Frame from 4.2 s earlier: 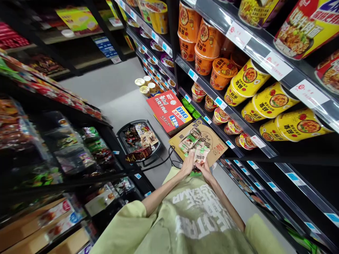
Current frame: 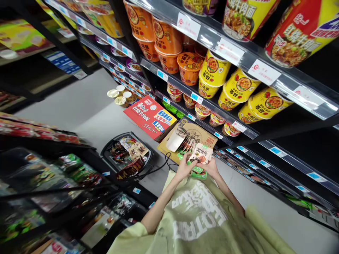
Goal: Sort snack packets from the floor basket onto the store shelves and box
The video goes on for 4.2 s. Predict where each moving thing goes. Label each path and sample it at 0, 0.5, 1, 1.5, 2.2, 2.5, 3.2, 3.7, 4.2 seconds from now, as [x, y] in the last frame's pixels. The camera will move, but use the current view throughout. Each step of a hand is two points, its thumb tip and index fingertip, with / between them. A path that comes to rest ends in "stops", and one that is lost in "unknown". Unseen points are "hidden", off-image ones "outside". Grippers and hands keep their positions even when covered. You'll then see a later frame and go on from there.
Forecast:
bunch of green and white snack packets: [201, 157] [202, 158] [197, 160] [195, 162] [198, 161] [198, 158] [204, 156] [197, 157] [198, 158]
left hand: [197, 160]/[193, 155] [191, 159]/[189, 157] [191, 159]/[186, 162] [186, 160]/[183, 158] [189, 161]/[186, 158] [189, 160]/[186, 157] [179, 158]/[181, 156] [185, 157]/[186, 156] [195, 160]/[193, 160]
right hand: [196, 165]/[198, 158] [204, 165]/[205, 157] [194, 173]/[196, 163] [198, 176]/[197, 166] [196, 169]/[199, 163] [197, 165]/[200, 162] [207, 158]/[210, 154] [205, 157]/[203, 156] unknown

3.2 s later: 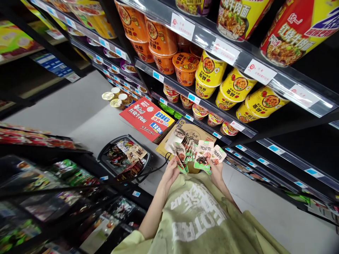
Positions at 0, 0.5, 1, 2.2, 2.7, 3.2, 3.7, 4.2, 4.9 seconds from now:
bunch of green and white snack packets: [203, 157] [196, 158] [198, 159] [215, 161] [205, 143] [177, 152] [186, 154] [182, 156] [180, 162]
left hand: [178, 160]/[180, 158] [185, 159]/[185, 157] [194, 161]/[192, 161] [179, 135]/[182, 130] [174, 136]/[177, 136] [168, 146]/[167, 149] [179, 146]/[176, 148] [174, 152]/[179, 149] [179, 157]/[173, 153]
right hand: [206, 158]/[209, 154] [204, 158]/[202, 157] unknown

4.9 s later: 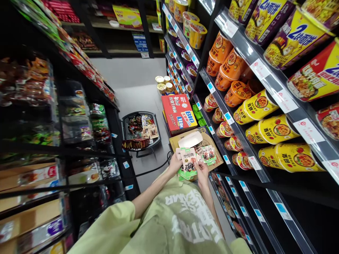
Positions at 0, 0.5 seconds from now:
right hand: [195, 163]/[196, 164] [215, 165]/[215, 165]

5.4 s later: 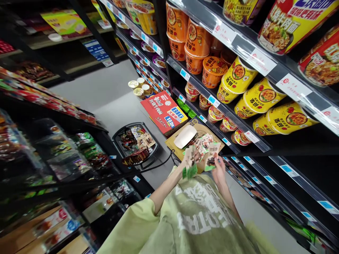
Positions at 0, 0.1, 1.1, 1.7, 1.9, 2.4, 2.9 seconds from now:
bunch of green and white snack packets: [190, 162] [201, 156] [189, 128] [190, 133] [188, 133] [187, 133] [192, 133]
right hand: [216, 158]/[215, 158] [207, 158]/[209, 159] unknown

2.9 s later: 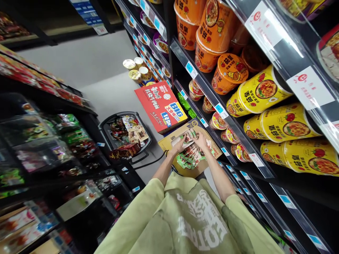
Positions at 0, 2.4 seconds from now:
stack of green and white snack packets: [189, 157] [185, 164]
left hand: [184, 148]/[185, 135] [186, 158]/[190, 150]
right hand: [193, 137]/[194, 134] [188, 155]/[190, 150]

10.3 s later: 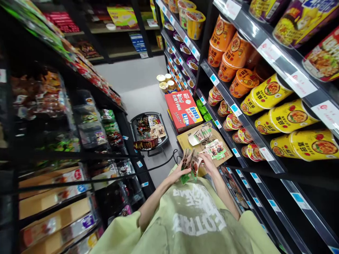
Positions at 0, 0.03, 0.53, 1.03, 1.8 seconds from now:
stack of green and white snack packets: [190, 165] [191, 165] [199, 157] [204, 144] [203, 138]
left hand: [191, 169]/[191, 156] [193, 170]/[191, 155] [199, 171]/[197, 149] [203, 149]/[203, 135] [204, 145]/[199, 132]
right hand: [198, 154]/[199, 159] [198, 154]/[199, 159] [204, 152]/[201, 156] [201, 144]/[202, 138] [201, 140]/[203, 133]

